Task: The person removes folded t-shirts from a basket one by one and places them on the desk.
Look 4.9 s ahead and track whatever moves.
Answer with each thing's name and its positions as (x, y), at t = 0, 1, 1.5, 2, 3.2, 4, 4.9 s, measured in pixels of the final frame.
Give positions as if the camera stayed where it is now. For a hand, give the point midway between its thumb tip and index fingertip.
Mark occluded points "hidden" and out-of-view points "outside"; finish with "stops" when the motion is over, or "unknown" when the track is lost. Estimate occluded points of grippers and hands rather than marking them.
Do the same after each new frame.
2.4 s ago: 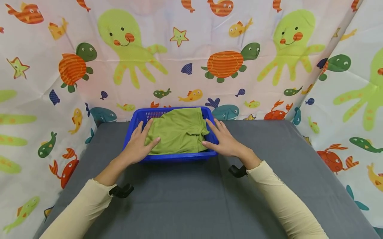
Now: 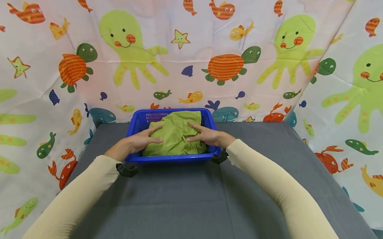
lime green folded t-shirt: (175, 135) (176, 135) (176, 136) (178, 130) (191, 121) (213, 115) (242, 118)
left hand: (165, 132) (164, 135) (165, 135) (164, 126) (175, 116) (196, 111) (223, 112)
right hand: (188, 130) (191, 131) (192, 132) (195, 122) (211, 109) (234, 104) (261, 106)

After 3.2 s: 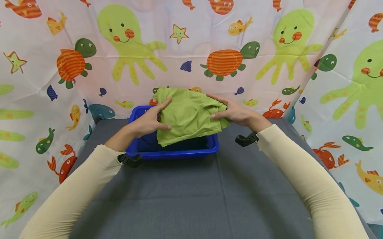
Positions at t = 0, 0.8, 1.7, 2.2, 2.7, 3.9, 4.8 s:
lime green folded t-shirt: (189, 116) (211, 111) (240, 114) (255, 120) (267, 129) (273, 147) (270, 159)
left hand: (174, 112) (194, 107) (220, 108) (238, 114) (249, 123) (259, 139) (257, 154)
right hand: (210, 105) (232, 100) (258, 102) (275, 108) (286, 117) (288, 136) (286, 151)

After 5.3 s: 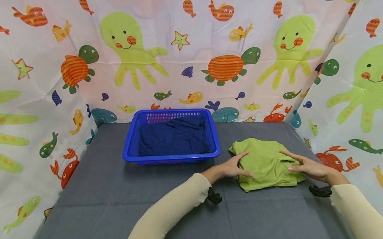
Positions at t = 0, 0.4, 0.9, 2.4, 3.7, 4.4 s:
lime green folded t-shirt: (266, 164) (266, 164) (272, 178) (280, 180) stops
left hand: (252, 161) (251, 162) (251, 167) (234, 173) (204, 151) (177, 141)
right hand: (284, 159) (284, 160) (291, 161) (275, 155) (234, 148) (213, 143)

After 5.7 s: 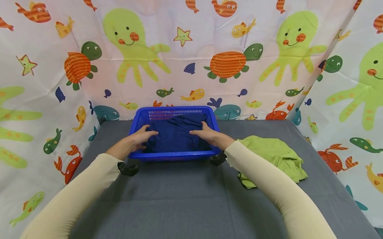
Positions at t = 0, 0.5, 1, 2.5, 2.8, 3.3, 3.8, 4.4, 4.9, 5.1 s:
navy blue folded t-shirt: (176, 135) (176, 135) (177, 135) (178, 135) (178, 134) (177, 135) (178, 135) (177, 134) (178, 131) (178, 126)
left hand: (155, 129) (158, 125) (159, 127) (158, 123) (165, 129) (164, 129) (167, 131) (165, 129) (161, 124) (160, 120)
right hand: (198, 126) (198, 125) (200, 123) (190, 128) (190, 131) (190, 128) (188, 133) (193, 130) (195, 123) (196, 119)

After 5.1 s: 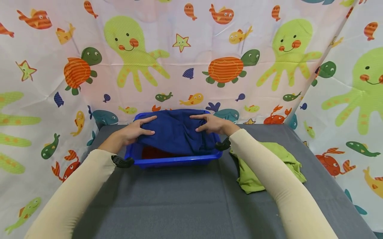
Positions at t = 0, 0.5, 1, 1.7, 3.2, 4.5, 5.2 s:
navy blue folded t-shirt: (176, 132) (176, 126) (177, 122) (186, 121) (225, 135) (258, 152) (281, 166)
left hand: (158, 124) (158, 117) (158, 114) (165, 114) (200, 131) (232, 148) (255, 164)
right hand: (194, 124) (196, 116) (198, 112) (207, 110) (242, 123) (274, 140) (295, 150)

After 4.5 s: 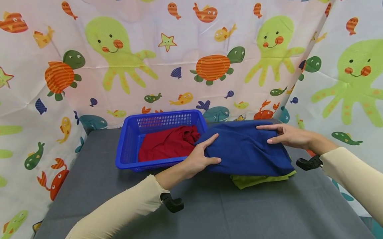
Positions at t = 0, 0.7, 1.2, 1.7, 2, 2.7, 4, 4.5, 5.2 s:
navy blue folded t-shirt: (246, 148) (269, 160) (287, 172) (297, 180) (302, 182) (294, 189) stops
left hand: (221, 146) (243, 160) (263, 172) (273, 180) (279, 183) (272, 189) (263, 187) (248, 180) (223, 167)
right hand: (262, 135) (282, 144) (296, 154) (305, 159) (307, 163) (300, 172) (307, 167) (302, 143) (272, 144)

